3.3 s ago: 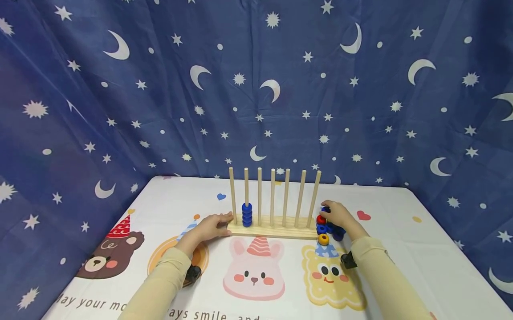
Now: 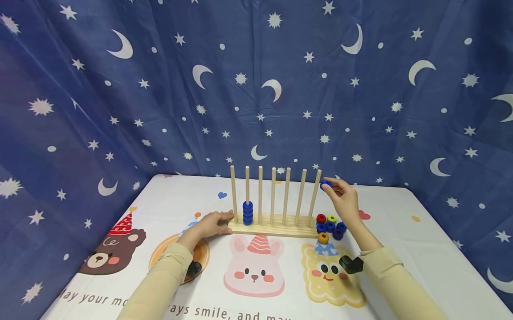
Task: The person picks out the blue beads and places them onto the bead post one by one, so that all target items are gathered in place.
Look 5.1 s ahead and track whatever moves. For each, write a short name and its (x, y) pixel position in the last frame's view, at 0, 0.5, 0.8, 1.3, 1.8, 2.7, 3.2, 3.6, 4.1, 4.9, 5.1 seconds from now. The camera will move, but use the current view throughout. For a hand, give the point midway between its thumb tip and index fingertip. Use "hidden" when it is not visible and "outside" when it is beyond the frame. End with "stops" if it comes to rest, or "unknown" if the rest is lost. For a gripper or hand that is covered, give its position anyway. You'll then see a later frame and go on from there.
blue wooden bead: (326, 185) (327, 184) (327, 183) (318, 185) (305, 186) (280, 181) (266, 173) (258, 170) (252, 165) stops
right hand: (323, 182) (325, 179) (324, 179) (316, 184) (303, 185) (278, 181) (264, 174) (256, 170) (249, 165) (244, 166) (244, 166)

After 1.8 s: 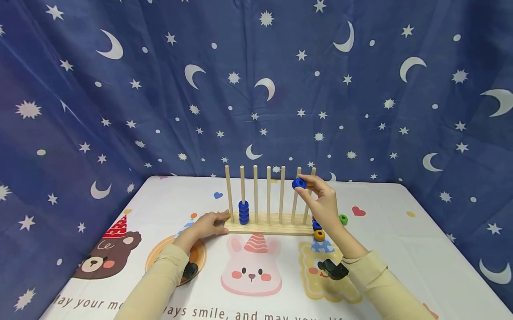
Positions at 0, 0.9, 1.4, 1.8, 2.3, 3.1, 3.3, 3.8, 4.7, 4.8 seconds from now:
blue wooden bead: (299, 184) (274, 180) (260, 173) (252, 169) (246, 165) (242, 166) (243, 167) (244, 200) stops
right hand: (297, 183) (272, 180) (258, 173) (250, 170) (243, 164) (239, 166) stops

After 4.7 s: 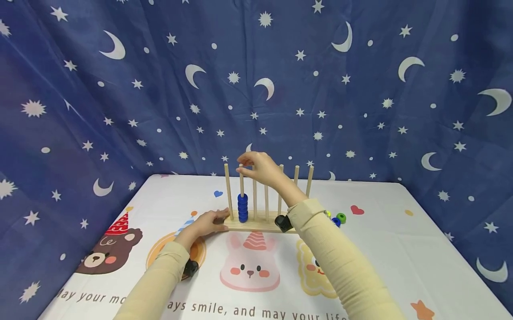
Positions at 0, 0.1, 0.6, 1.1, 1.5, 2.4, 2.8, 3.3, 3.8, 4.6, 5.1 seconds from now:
right hand: (237, 166) (236, 166) (237, 165) (238, 163) (241, 164) (257, 167) (264, 176) (281, 185) (301, 196) (329, 208) (336, 214)

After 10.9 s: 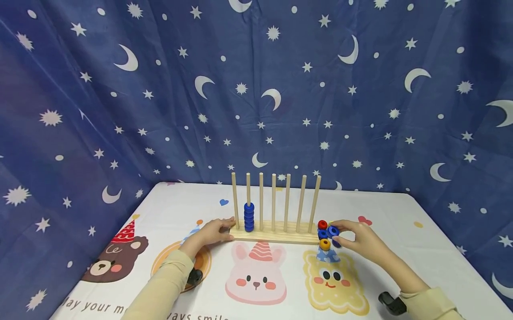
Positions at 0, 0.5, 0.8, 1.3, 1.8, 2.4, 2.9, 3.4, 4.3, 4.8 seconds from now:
blue wooden bead: (333, 232) (323, 237) (316, 238) (308, 240) (301, 241) (290, 236) (278, 233) (267, 228) (253, 207) (251, 186)
right hand: (331, 232) (321, 238) (314, 239) (307, 241) (299, 241) (289, 237) (277, 234) (266, 230) (251, 207) (249, 186)

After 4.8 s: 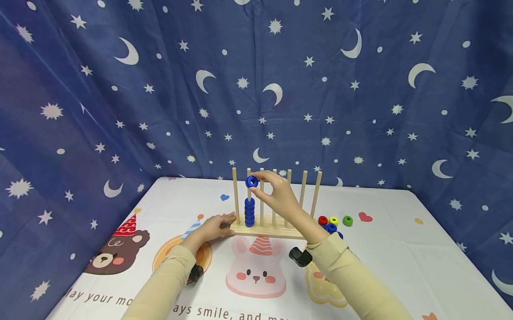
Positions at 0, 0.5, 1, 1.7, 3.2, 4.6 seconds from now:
blue wooden bead: (252, 181) (249, 165) (249, 162) (249, 164) (250, 196) (250, 196)
right hand: (250, 182) (247, 166) (247, 163) (246, 165) (247, 168) (251, 166)

